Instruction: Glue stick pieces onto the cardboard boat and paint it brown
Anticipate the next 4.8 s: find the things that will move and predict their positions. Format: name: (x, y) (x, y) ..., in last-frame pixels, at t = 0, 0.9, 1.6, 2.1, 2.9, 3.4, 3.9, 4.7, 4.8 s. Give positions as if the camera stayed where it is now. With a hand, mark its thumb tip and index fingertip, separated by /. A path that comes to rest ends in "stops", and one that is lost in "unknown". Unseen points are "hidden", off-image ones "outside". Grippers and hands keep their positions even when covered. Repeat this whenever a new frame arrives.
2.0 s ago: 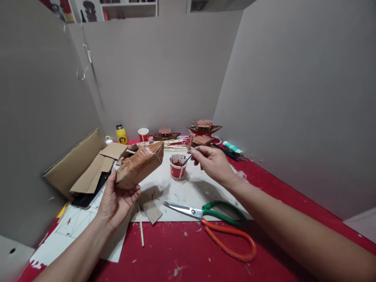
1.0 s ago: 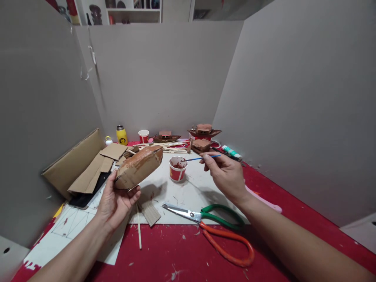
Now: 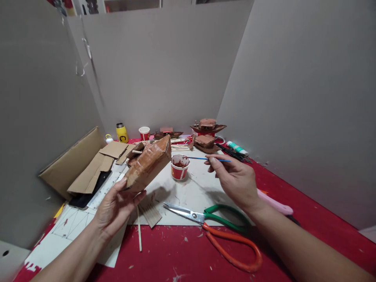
partly painted cardboard boat: (147, 164) (145, 169) (145, 173) (142, 171) (145, 175) (151, 180) stops
blue paintbrush: (206, 159) (205, 161) (206, 160) (209, 159) (210, 153) (196, 161) (190, 169) (192, 170) (187, 177)
left hand: (129, 180)/(131, 169) (131, 196)/(141, 173) (117, 202)/(145, 185) (122, 182)/(146, 181) (133, 179)/(148, 185) (137, 182)/(158, 191) stops
right hand: (209, 159)/(204, 158) (210, 157)/(206, 157) (212, 158)/(206, 157) (212, 159)/(206, 157) (220, 147)/(216, 153) (212, 157)/(203, 159) (205, 165)/(196, 168) (206, 169)/(197, 171) (201, 174)/(192, 177)

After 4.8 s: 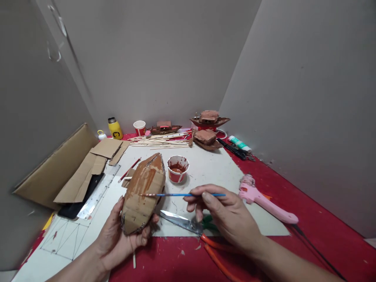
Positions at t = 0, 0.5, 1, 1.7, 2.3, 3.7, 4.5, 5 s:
blue paintbrush: (184, 195) (193, 183) (192, 188) (196, 177) (196, 184) (186, 204) (180, 216) (180, 211)
right hand: (201, 194)/(190, 194) (210, 188)/(200, 184) (209, 190)/(198, 188) (217, 178)/(206, 176) (211, 186)/(200, 183) (203, 197)/(194, 200) (202, 227)/(193, 221) (211, 228)/(192, 221)

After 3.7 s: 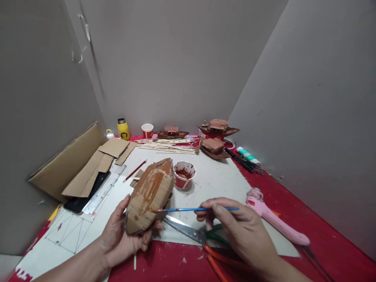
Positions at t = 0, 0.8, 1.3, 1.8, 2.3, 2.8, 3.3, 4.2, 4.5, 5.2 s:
partly painted cardboard boat: (150, 196) (150, 197) (150, 198) (145, 189) (145, 188) (147, 191) (148, 194) stops
blue paintbrush: (194, 209) (188, 220) (188, 215) (209, 203) (220, 202) (205, 193) (208, 191) (200, 201) (193, 213) (213, 202)
left hand: (132, 196)/(158, 209) (132, 197)/(156, 208) (133, 197)/(158, 209) (127, 193)/(151, 201) (128, 190)/(149, 197) (130, 193)/(151, 197) (132, 193)/(152, 199) (131, 194)/(153, 202) stops
right hand: (212, 204)/(201, 206) (210, 234)/(203, 226) (219, 236)/(201, 226) (219, 219)/(216, 209) (230, 207)/(226, 201) (218, 194)/(207, 194) (223, 193)/(211, 191) (213, 201)/(202, 200) (210, 209)/(200, 208) (218, 206)/(214, 202)

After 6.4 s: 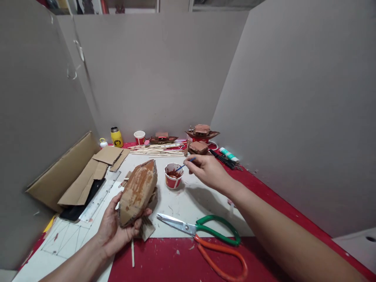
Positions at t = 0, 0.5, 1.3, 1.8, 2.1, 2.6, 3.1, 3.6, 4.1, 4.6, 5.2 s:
partly painted cardboard boat: (138, 193) (138, 194) (140, 196) (141, 198) (140, 198) (140, 199) (141, 199) stops
blue paintbrush: (184, 165) (192, 170) (199, 173) (183, 184) (175, 202) (178, 194) (191, 189) (181, 216) (188, 207) (193, 197) (188, 211)
left hand: (125, 194)/(142, 197) (126, 194)/(143, 197) (127, 195)/(146, 201) (128, 197)/(148, 207) (128, 197)/(148, 206) (127, 198)/(147, 207) (127, 198)/(147, 205) (128, 199)/(147, 207) stops
right hand: (185, 161)/(184, 168) (193, 169)/(191, 172) (207, 172)/(203, 172) (197, 182)/(192, 183) (188, 197)/(183, 199) (193, 193)/(187, 192) (205, 194)/(198, 188) (195, 220)/(186, 215) (199, 210)/(192, 206) (206, 203)/(199, 198) (198, 215)/(190, 210)

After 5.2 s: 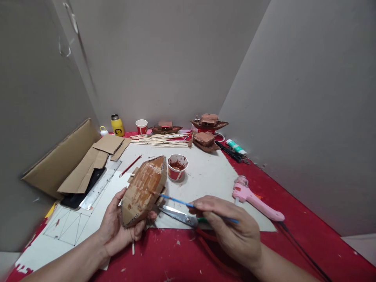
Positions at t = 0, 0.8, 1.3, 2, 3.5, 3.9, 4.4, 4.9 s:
blue paintbrush: (193, 206) (183, 210) (187, 204) (184, 216) (191, 204) (202, 198) (202, 200) (195, 212)
left hand: (129, 190)/(149, 199) (131, 191)/(149, 201) (132, 192)/(150, 200) (133, 195)/(152, 202) (134, 194)/(154, 205) (130, 191)/(150, 200) stops
right hand: (204, 211)/(196, 206) (198, 221)/(187, 211) (200, 216)/(188, 208) (196, 218)/(188, 215) (204, 212)/(193, 207) (214, 208)/(206, 203) (214, 211)/(207, 205) (211, 222)/(200, 217)

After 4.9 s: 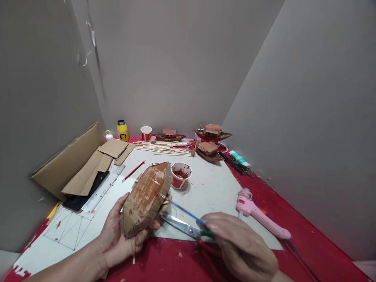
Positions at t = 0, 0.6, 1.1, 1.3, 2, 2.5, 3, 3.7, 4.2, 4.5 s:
partly painted cardboard boat: (147, 199) (147, 200) (149, 202) (150, 201) (153, 204) (156, 205) (156, 205) (154, 204) (150, 199) (147, 196)
blue paintbrush: (200, 221) (200, 216) (203, 203) (191, 230) (200, 210) (200, 217) (201, 217) (193, 232) (219, 202) (200, 172)
left hand: (131, 195)/(153, 206) (131, 196)/(153, 208) (134, 200)/(151, 207) (136, 199)/(154, 211) (141, 202)/(159, 214) (144, 203)/(161, 216) (145, 204)/(160, 216) (142, 201)/(158, 213) (137, 198)/(155, 207) (134, 195)/(152, 202)
right hand: (216, 232)/(205, 227) (220, 233)/(208, 226) (216, 215)/(209, 210) (208, 243)/(193, 237) (213, 220)/(204, 214) (211, 224)/(204, 218) (211, 231)/(199, 225) (208, 245)/(193, 240) (231, 211)/(223, 203) (203, 171)/(200, 173)

